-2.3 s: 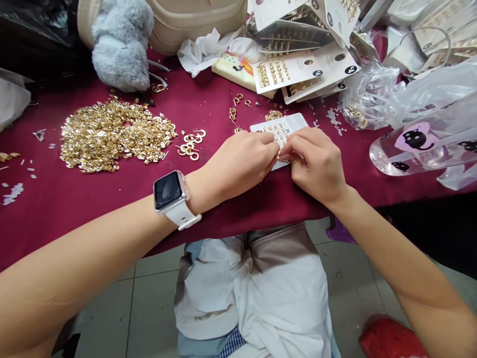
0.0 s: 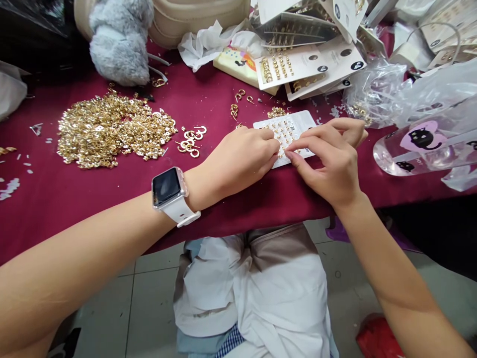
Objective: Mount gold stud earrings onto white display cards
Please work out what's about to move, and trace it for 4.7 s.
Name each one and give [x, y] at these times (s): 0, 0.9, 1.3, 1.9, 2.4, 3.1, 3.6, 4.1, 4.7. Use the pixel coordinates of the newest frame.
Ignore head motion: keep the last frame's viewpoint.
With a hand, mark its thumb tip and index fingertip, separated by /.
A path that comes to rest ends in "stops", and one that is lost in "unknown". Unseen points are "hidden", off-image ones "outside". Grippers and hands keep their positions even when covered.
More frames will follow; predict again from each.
white display card with gold stud earrings: [288, 137] [286, 136] [286, 136] [286, 138] [296, 144] [295, 139] [291, 142] stops
right hand: [288, 151]/[287, 154] [288, 150]/[285, 154] [287, 150]/[284, 154] [285, 150]/[280, 153] [333, 162]/[324, 184] [355, 221]/[342, 224] [329, 136]/[323, 139] [332, 124]/[327, 124] [278, 147]/[278, 146]

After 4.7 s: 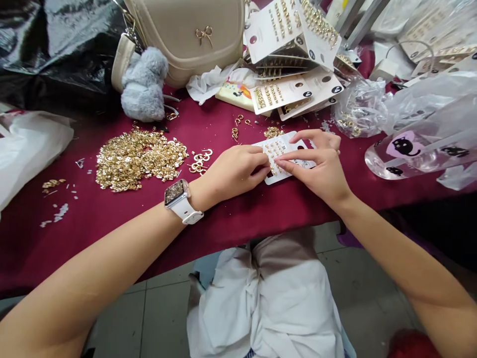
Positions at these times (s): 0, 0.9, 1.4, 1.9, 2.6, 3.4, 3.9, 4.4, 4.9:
left hand: [267, 169]/[265, 171] [262, 161]/[263, 162] [263, 158]/[264, 159] stops
right hand: [275, 162]/[275, 161] [268, 156]/[270, 157] stops

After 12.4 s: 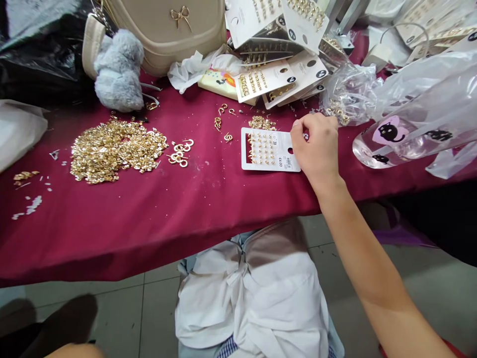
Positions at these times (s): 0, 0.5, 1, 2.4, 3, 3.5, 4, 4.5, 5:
right hand: [297, 122]/[293, 136] [286, 131]/[286, 136] [266, 144]/[268, 148] [262, 151]/[259, 156] [261, 150]/[256, 158] [258, 154]/[254, 159] [256, 157]/[256, 162] [258, 156]/[253, 163] [261, 151]/[256, 159]

